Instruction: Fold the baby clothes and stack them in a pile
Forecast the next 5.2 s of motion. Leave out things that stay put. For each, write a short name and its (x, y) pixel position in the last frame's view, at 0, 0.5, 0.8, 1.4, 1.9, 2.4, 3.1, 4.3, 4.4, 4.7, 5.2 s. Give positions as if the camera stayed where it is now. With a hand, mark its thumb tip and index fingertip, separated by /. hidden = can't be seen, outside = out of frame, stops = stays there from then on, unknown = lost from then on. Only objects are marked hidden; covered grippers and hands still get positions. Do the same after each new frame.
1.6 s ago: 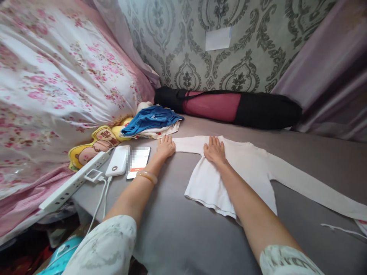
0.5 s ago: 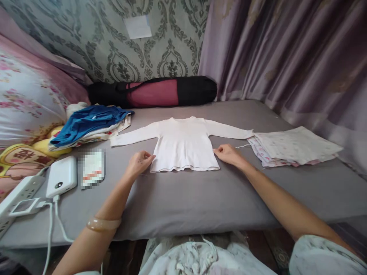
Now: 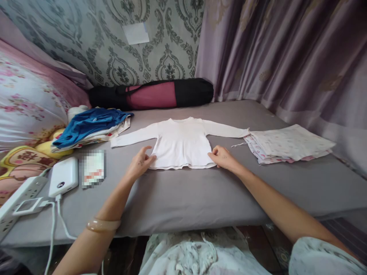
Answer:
left hand: (156, 157)/(153, 150) (154, 160)/(154, 155) (156, 141)/(154, 148) (159, 138)/(158, 138) (160, 136)/(160, 132) (178, 141)/(173, 134) (178, 141)/(174, 135) (179, 141)/(175, 135) (180, 139)/(176, 136) (194, 129)/(194, 126) (209, 131)/(206, 123)
right hand: (210, 154)/(212, 155) (211, 156)/(210, 156) (211, 137)/(212, 142) (205, 136)/(209, 136) (206, 135)/(204, 131) (187, 143)/(190, 135) (239, 127)/(236, 128) (226, 105)/(226, 108) (227, 102)/(227, 106) (233, 98)/(233, 102) (239, 97)/(238, 102)

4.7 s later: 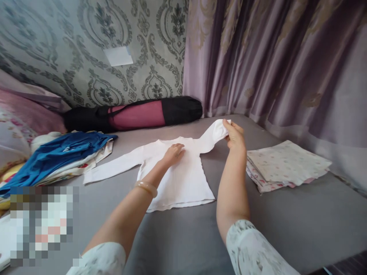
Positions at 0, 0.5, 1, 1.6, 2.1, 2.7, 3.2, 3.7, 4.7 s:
left hand: (183, 151)/(184, 147) (200, 152)/(196, 142) (202, 154)/(197, 141) (170, 142)/(168, 141) (157, 142)/(161, 145) (160, 146)/(163, 144) (157, 151)/(160, 147) (156, 151)/(160, 149) (163, 154)/(166, 147)
right hand: (222, 119)/(223, 123) (228, 119)/(227, 123) (210, 117)/(210, 122) (189, 121)/(191, 125) (164, 141)/(164, 142) (199, 131)/(195, 132) (184, 145)/(190, 139) (184, 145)/(191, 139) (166, 154)/(165, 147)

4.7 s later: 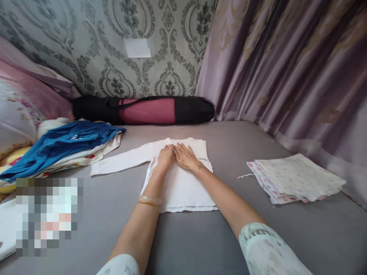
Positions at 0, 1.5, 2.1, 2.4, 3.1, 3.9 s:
left hand: (173, 153)/(176, 147) (146, 146)/(140, 144) (113, 157)/(104, 159) (107, 164)/(95, 161) unknown
right hand: (176, 154)/(175, 146) (182, 145)/(189, 139) (178, 146)/(183, 138) (163, 149)/(166, 141) (160, 144)/(159, 145) (142, 154)/(150, 145)

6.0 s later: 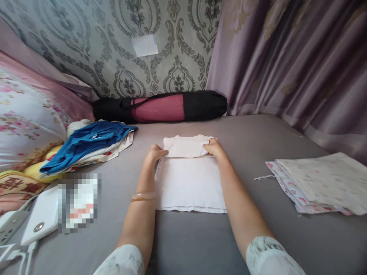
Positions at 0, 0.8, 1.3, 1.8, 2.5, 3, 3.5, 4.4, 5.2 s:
left hand: (167, 152)/(164, 154) (175, 147)/(175, 144) (175, 145)/(171, 140) (181, 149)/(181, 143) (177, 145)/(168, 141) (181, 143)/(178, 137) (182, 146)/(181, 140) (184, 155)/(183, 146) (171, 197)/(175, 183)

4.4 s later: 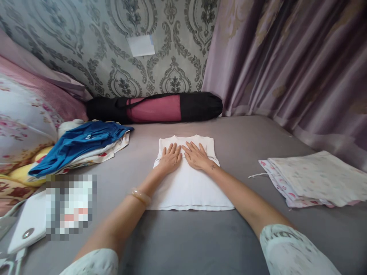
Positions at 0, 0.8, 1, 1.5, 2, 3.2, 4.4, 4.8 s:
white long-sleeved baby shirt: (188, 171) (188, 171) (188, 171) (186, 172) (187, 172) (186, 151) stops
left hand: (181, 155)/(180, 146) (168, 197)/(172, 183) (161, 210)/(164, 196) (141, 209)/(157, 204) (148, 202)/(156, 199) (159, 145)/(161, 146) (162, 139)/(159, 139) (184, 148)/(183, 141)
right hand: (185, 154)/(182, 146) (211, 197)/(202, 182) (221, 210)/(213, 197) (231, 206)/(218, 206) (231, 200)/(221, 203) (214, 140)/(211, 144) (212, 139)/(215, 140) (185, 147)/(182, 140)

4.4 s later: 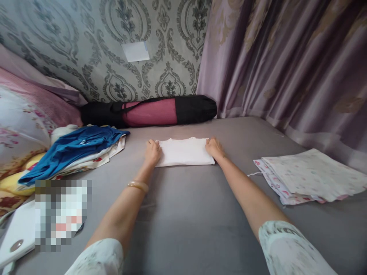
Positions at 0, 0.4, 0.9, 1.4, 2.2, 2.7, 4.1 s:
left hand: (158, 142)/(155, 142) (180, 150)/(180, 143) (179, 149)/(173, 143) (170, 149)/(164, 144) (168, 149)/(161, 144) (170, 148)/(164, 142) (181, 152)/(178, 145)
right hand: (208, 140)/(211, 142) (181, 149)/(179, 143) (184, 149)/(185, 143) (195, 146)/(200, 141) (196, 146)/(200, 141) (194, 145)/(196, 139) (187, 148)/(187, 141)

